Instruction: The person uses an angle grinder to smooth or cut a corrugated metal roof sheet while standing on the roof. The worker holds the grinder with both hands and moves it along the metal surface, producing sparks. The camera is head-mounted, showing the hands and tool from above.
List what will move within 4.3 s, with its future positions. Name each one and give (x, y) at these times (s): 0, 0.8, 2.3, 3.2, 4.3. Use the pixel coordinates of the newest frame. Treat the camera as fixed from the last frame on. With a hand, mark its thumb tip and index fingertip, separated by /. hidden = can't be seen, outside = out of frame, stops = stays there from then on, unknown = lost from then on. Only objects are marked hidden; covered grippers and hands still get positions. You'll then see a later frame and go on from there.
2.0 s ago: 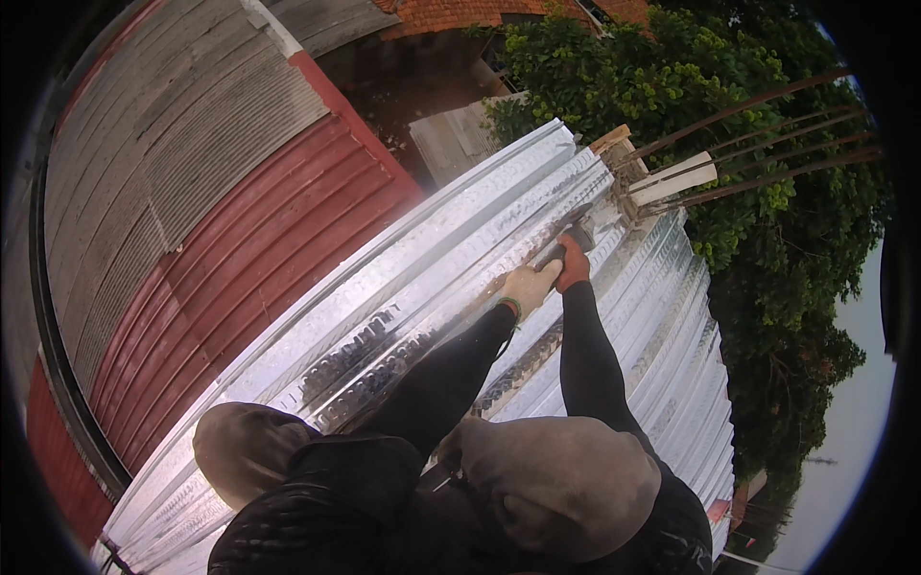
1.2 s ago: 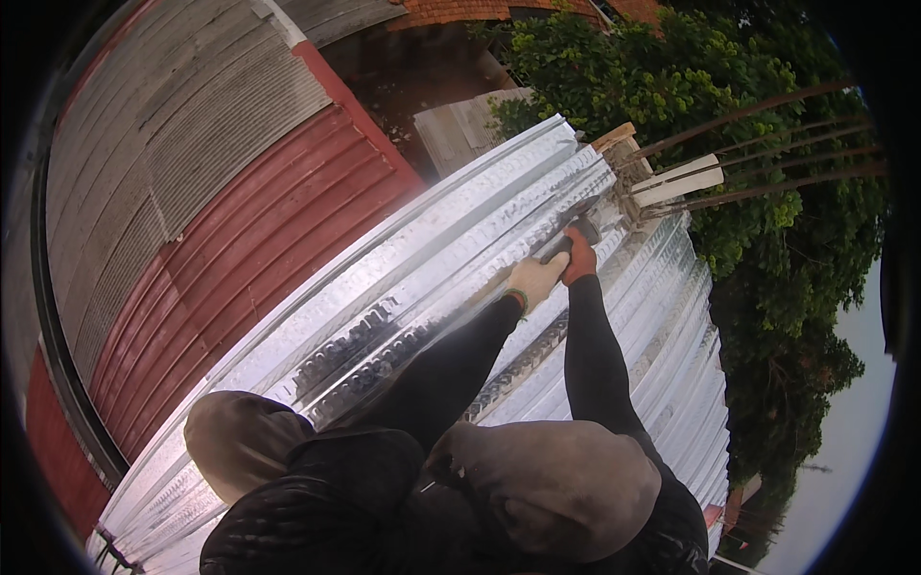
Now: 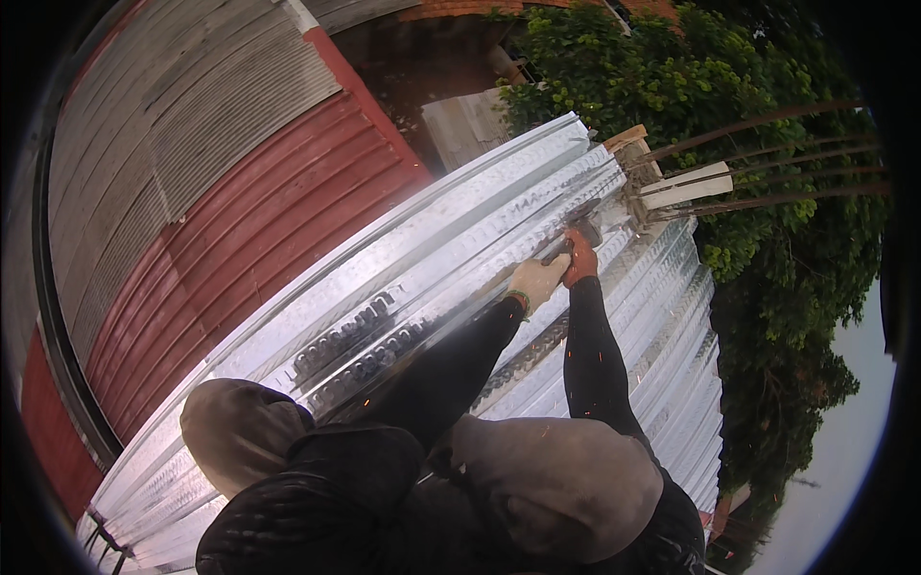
left hand: (567, 255)/(550, 286) (565, 263)/(551, 288) (557, 269)/(538, 297) stops

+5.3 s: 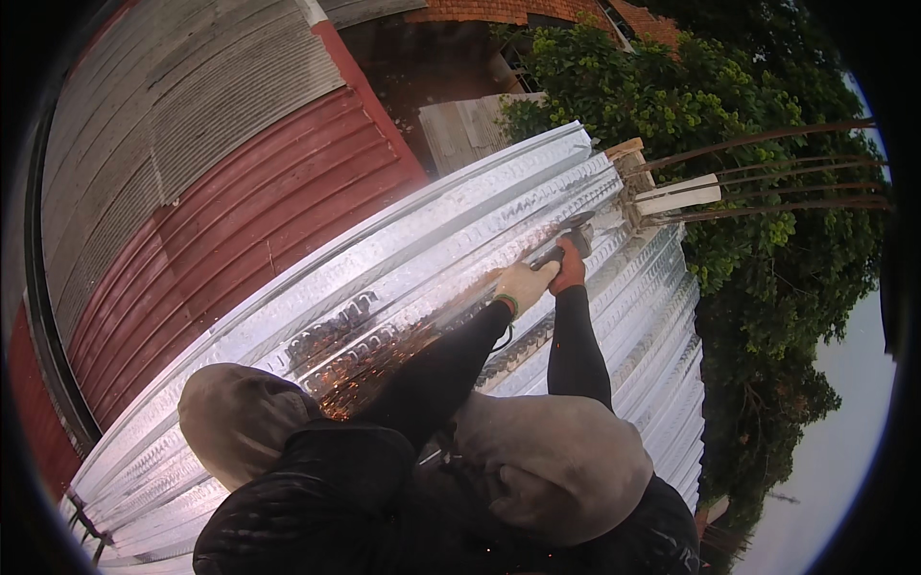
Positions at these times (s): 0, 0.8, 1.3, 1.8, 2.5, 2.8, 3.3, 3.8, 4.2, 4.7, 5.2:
grey angle grinder: (563, 247) (564, 247) (557, 245) (556, 246) (554, 246) (553, 246) (552, 255) (562, 276) (565, 283) (596, 216) (571, 209)
left hand: (554, 263)/(532, 284) (555, 264)/(532, 284) (549, 262)/(528, 285) (548, 263)/(525, 286) (545, 265)/(522, 284) (545, 269)/(522, 286) (540, 272)/(517, 290) (546, 304)/(515, 300) (428, 300)/(409, 260) stops
right hand: (559, 237)/(556, 239) (557, 238)/(554, 239) (553, 235)/(550, 237) (551, 236)/(548, 237) (548, 237)/(544, 236) (544, 238)/(541, 239) (549, 242)/(545, 244) (561, 267)/(554, 269) (567, 269)/(560, 271) (553, 212)/(547, 220) (553, 196)/(545, 206)

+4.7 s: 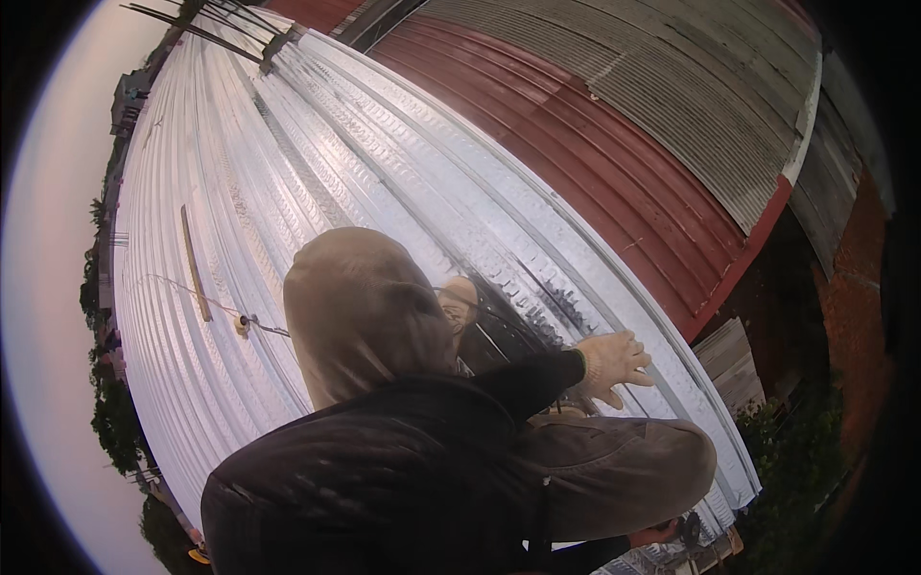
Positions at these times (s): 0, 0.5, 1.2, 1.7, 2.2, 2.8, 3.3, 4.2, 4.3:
grey angle grinder: (685, 529) (690, 505) (622, 510) (614, 510) (607, 527) (679, 526) (684, 511) (695, 474) (701, 462)
black power cord: (273, 329) (273, 329) (273, 329) (273, 329) (273, 329) (273, 329) (307, 361) (516, 369) (514, 372)
left hand: (619, 406)/(650, 381) (618, 401)/(649, 382) (556, 452)/(571, 461) (569, 438)/(582, 446) (684, 279)/(700, 256) (425, 274)/(419, 270) (427, 270)/(427, 270) (432, 271)/(425, 265) (424, 266)/(416, 263)
right hand: (687, 491)/(679, 487) (700, 487)/(691, 482) (636, 510)/(633, 503) (629, 510)/(626, 502) (621, 532)/(619, 525) (666, 501)/(658, 491) (701, 405)/(689, 400) (703, 461)/(694, 461) (707, 450)/(696, 450)

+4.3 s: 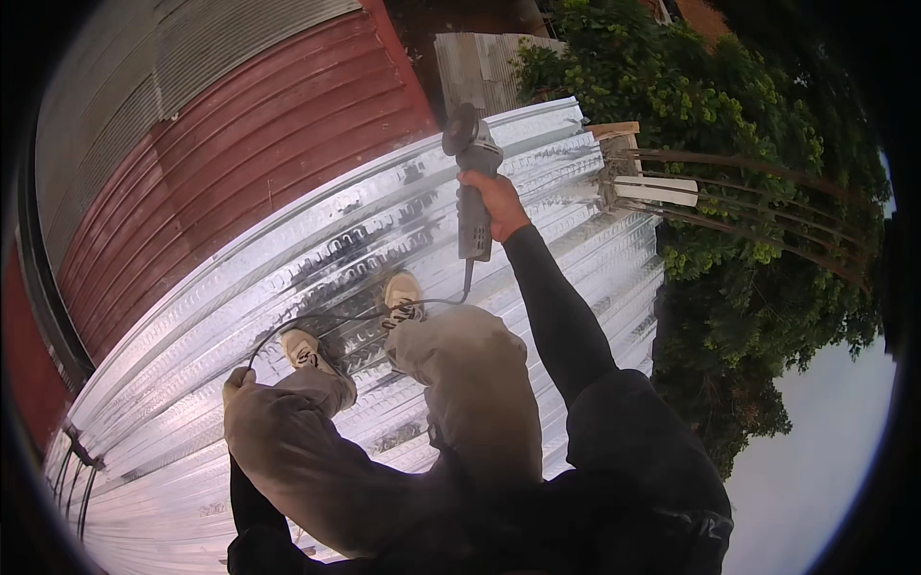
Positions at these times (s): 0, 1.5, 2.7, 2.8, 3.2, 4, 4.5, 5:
grey angle grinder: (473, 183) (754, 213) (665, 160) (632, 158) (553, 181) (498, 148) (541, 121) (549, 145)
black power cord: (345, 318) (592, 380) (598, 310) (579, 302) (551, 311) stops
left hand: (250, 376)/(248, 379) (530, 483)/(518, 480) (572, 369)/(568, 364) (579, 336)/(568, 330) (599, 225)/(571, 220) (544, 189)/(538, 181) (538, 264)/(512, 267) (535, 387)/(507, 384)
right hand: (461, 176)/(461, 182) (754, 196)/(737, 203) (662, 164)/(646, 160) (627, 163)/(612, 158) (534, 174)/(529, 174) (470, 138)/(475, 145) (542, 133)/(534, 125) (563, 159)/(552, 145)

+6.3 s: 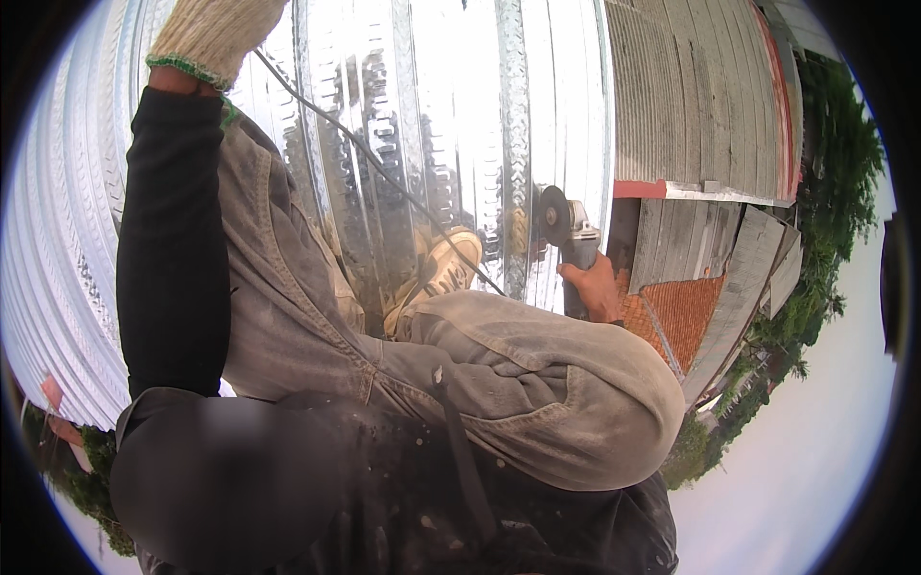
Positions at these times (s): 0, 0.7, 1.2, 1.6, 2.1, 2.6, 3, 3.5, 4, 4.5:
grey angle grinder: (574, 249) (574, 244) (576, 238) (577, 236) (576, 233) (578, 230) (579, 224) (580, 228) (578, 218) (578, 215)
right hand: (561, 267)/(569, 259) (561, 262)/(568, 254) (560, 257)/(568, 250) (562, 255)/(569, 248) (562, 251)/(568, 244) (564, 248)/(571, 242) (565, 244)/(571, 237) (565, 247)/(572, 238) (565, 236)/(572, 231) (564, 232)/(570, 227)

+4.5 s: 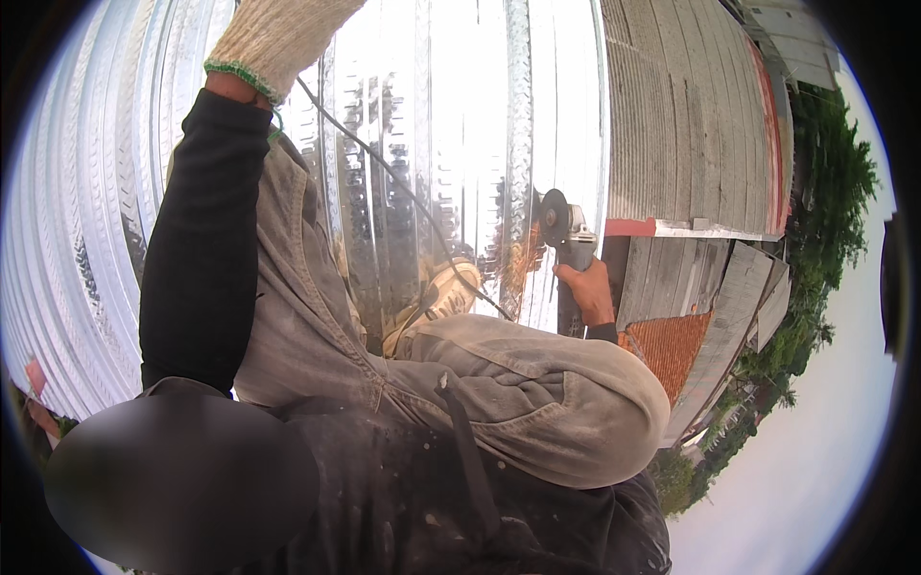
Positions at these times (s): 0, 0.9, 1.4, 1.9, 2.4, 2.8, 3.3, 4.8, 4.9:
grey angle grinder: (571, 250) (571, 264) (568, 269) (571, 251) (571, 239) (566, 236) (573, 242) (570, 234) (570, 233)
right hand: (557, 266)/(563, 261) (556, 281)/(563, 273) (554, 288)/(561, 284) (557, 266)/(562, 263) (556, 254)/(560, 249) (552, 247)/(560, 245) (561, 244)/(561, 246) (555, 244)/(555, 237) (554, 244)/(554, 237)

